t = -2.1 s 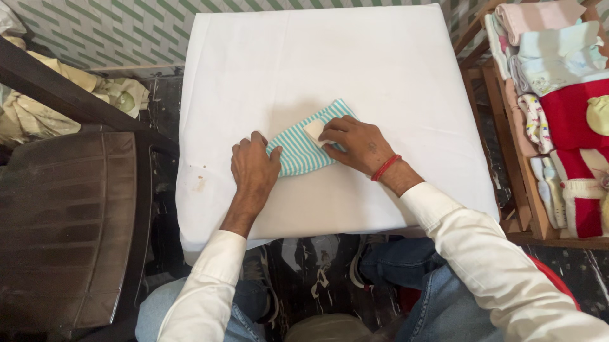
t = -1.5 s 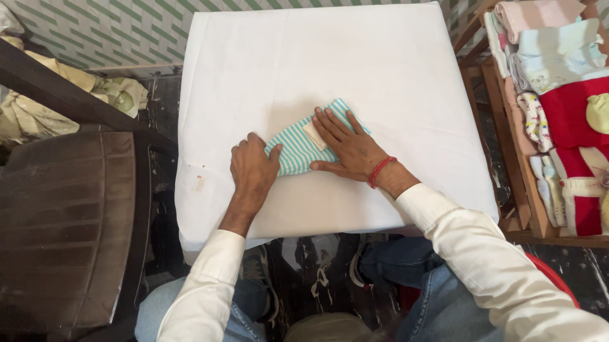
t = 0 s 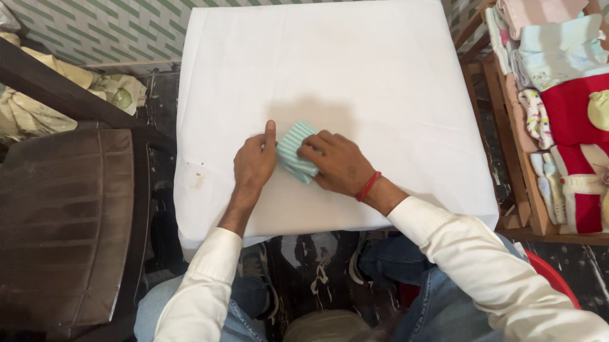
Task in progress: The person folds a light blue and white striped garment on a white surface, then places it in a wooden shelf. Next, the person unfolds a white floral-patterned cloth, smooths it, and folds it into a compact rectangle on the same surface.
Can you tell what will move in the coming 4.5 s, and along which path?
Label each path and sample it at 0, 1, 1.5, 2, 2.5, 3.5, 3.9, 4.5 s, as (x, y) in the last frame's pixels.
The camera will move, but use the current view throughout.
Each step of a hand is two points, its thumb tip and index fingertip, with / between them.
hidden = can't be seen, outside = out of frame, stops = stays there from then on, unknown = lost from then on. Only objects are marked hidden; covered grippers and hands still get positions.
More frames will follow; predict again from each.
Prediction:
light blue and white striped garment: (299, 150) (306, 158) (314, 157) (312, 166) (298, 151) (320, 151) stops
left hand: (275, 125)/(276, 147) (311, 156)/(302, 126) (304, 156)/(298, 129) (302, 157)/(296, 155) (269, 118)/(294, 138) (312, 155)/(285, 143) (317, 164)/(312, 133) (312, 155)/(302, 134)
right hand: (306, 169)/(298, 154) (289, 186)/(309, 127) (310, 167)/(324, 136) (310, 164)/(315, 150) (321, 156)/(315, 159) (330, 145)/(345, 122) (302, 176)/(313, 132) (328, 152)/(352, 130)

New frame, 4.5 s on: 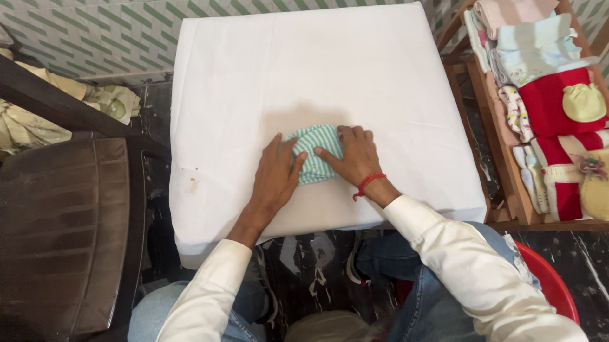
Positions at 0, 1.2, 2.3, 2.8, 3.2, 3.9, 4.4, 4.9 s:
light blue and white striped garment: (313, 153) (304, 132) (325, 129) (442, 72) (539, 77) outside outside outside
left hand: (303, 158)/(293, 138) (296, 158)/(309, 132) (282, 128)/(296, 138) (316, 176)/(308, 165) stops
right hand: (319, 155)/(342, 133) (327, 119)/(299, 132) (327, 134)/(324, 126) (441, 78)/(436, 71) (539, 85)/(538, 75) outside outside outside

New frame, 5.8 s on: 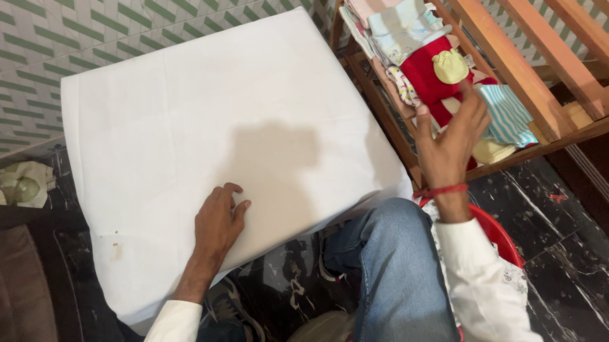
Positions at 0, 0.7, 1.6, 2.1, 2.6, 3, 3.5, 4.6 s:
white floral-patterned cloth: (514, 285) (514, 285) (514, 285) (463, 262) (497, 276) (542, 243) (65, 228) (149, 221)
left hand: (248, 204)/(239, 193) (247, 204)/(239, 193) (248, 209)/(241, 193) (253, 219)/(245, 198) (251, 220)/(242, 198) (261, 225)/(251, 204) (349, 286)/(333, 214) (152, 211)/(164, 181)
right hand: (423, 110)/(455, 96) (421, 133)/(496, 99) (450, 210)/(450, 201) (461, 259)/(476, 239) (529, 244)/(534, 237) (607, 166)/(590, 165) outside outside

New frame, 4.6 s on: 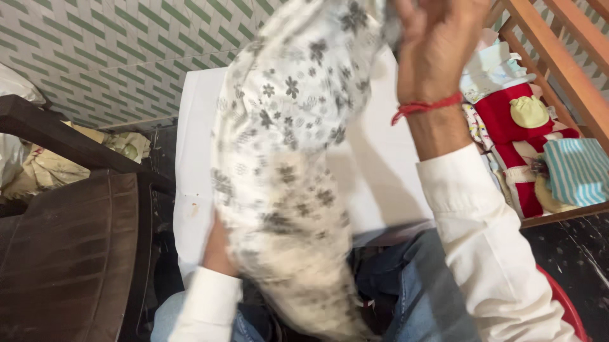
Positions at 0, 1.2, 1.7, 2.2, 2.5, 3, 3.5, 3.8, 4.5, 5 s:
white floral-patterned cloth: (285, 161) (305, 185) (300, 142) (306, 139) (306, 136) (309, 139) (311, 136) (327, 141) (326, 180) (346, 160)
left hand: (252, 174)/(260, 157) (235, 188)/(232, 178) (238, 160)/(230, 162) (280, 203)/(277, 190) (259, 182)/(262, 178) (242, 182)/(231, 165) (199, 169)/(200, 155) (167, 183)/(179, 167) (197, 270)/(204, 257) (291, 232)/(296, 211)
right hand: outside (379, 157)/(383, 166) (360, 149)/(364, 136) (348, 155)/(350, 149) (346, 144)/(347, 134) (378, 179)/(375, 166) (392, 147)/(399, 135) (428, 185)/(427, 163) (457, 196)/(448, 190) (304, 253)/(294, 186)

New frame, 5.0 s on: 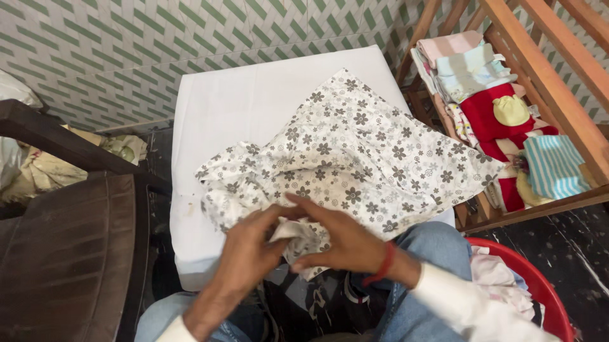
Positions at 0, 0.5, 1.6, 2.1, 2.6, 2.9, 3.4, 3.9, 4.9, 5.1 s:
white floral-patterned cloth: (343, 163) (339, 169) (348, 79) (308, 64) (302, 166) (304, 186) (305, 205) (303, 152) (262, 142) (255, 146)
left hand: (288, 237)/(293, 216) (238, 232)/(246, 204) (114, 63)/(104, 62) (132, 137)/(139, 117) (150, 262)/(173, 242) (161, 305)/(180, 281) (141, 294)/(156, 285) (231, 131)/(187, 100) (268, 189)/(272, 169) (289, 181)/(291, 180)
right hand: (300, 258)/(290, 190) (316, 216)/(306, 215) (382, 90)/(384, 65) (456, 88)/(461, 63) (435, 226)/(436, 199) (447, 266)/(439, 238) (463, 269)/(435, 263) (388, 113)/(402, 118) (311, 172)/(308, 140) (290, 203)/(282, 161)

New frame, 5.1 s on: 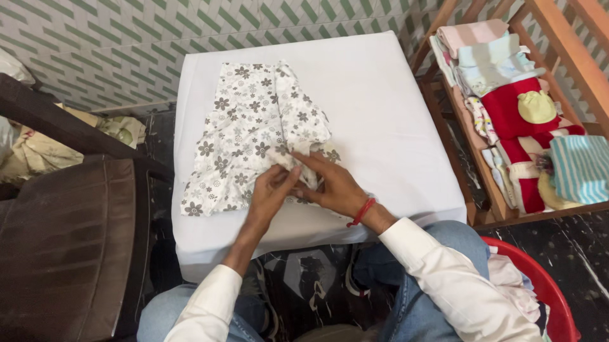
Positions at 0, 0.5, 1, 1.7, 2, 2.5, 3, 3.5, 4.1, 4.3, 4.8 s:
white floral-patterned cloth: (262, 133) (263, 143) (284, 132) (263, 139) stops
left hand: (296, 171)/(297, 170) (312, 184)/(313, 177) (277, 164)/(274, 185) (269, 157)/(273, 171) (264, 161)/(270, 166) (289, 169)/(291, 170) (296, 170)/(293, 154) (293, 170)/(294, 154) (286, 164)/(283, 142) (284, 163)/(285, 143) (284, 162)/(288, 147)
right hand: (297, 194)/(290, 150) (312, 156)/(321, 131) (378, 118)/(392, 85) (310, 149)/(310, 130) (308, 161)/(296, 143) (301, 163)/(298, 143) (305, 155)/(307, 147) (302, 158)/(300, 149) (296, 164)/(294, 156) stops

